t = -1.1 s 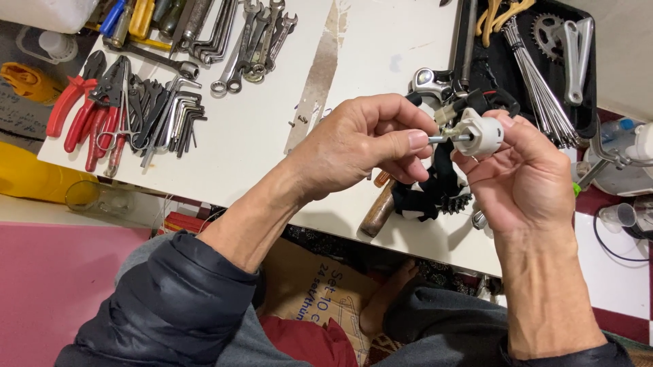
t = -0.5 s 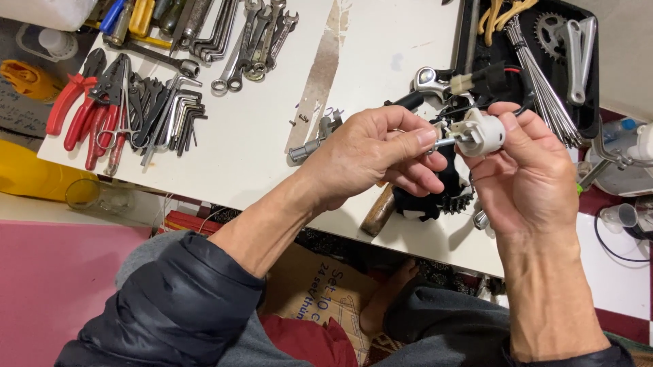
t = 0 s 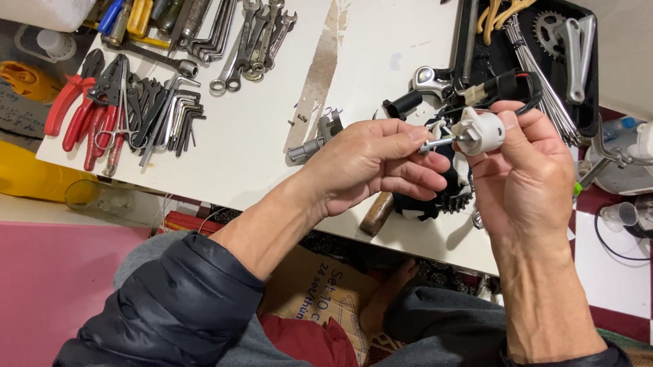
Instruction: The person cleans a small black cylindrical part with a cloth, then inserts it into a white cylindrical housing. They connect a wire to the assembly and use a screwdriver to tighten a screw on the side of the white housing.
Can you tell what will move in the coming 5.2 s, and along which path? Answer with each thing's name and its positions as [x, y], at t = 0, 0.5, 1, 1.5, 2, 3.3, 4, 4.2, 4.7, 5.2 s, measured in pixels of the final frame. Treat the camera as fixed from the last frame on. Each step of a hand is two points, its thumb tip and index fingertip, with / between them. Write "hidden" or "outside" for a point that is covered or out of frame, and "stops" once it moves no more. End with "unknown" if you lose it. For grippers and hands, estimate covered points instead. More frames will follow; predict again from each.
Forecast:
left hand: [425, 136]/[428, 146] [434, 151]/[437, 155] [430, 139]/[433, 150] [431, 145]/[434, 153] [431, 159]/[434, 155] [435, 148]/[435, 149] [438, 169]/[443, 155] [434, 168]/[439, 153] stops
right hand: [504, 111]/[501, 112] [493, 117]/[494, 118] [495, 116]/[492, 117] [493, 116]/[494, 121] [488, 118]/[485, 124] [506, 115]/[509, 120] [496, 115]/[497, 123] [494, 116]/[498, 124] [492, 116]/[499, 127] [494, 116]/[499, 120]

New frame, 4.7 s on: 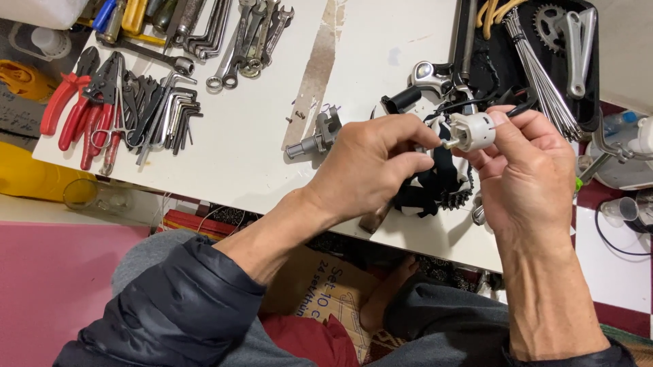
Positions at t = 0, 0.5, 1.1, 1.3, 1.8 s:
left hand: [431, 159]/[437, 151] [431, 161]/[437, 147] [408, 157]/[437, 153] [436, 162]/[441, 153] [437, 162]/[442, 153]
right hand: [491, 111]/[498, 122] [493, 111]/[499, 115] stops

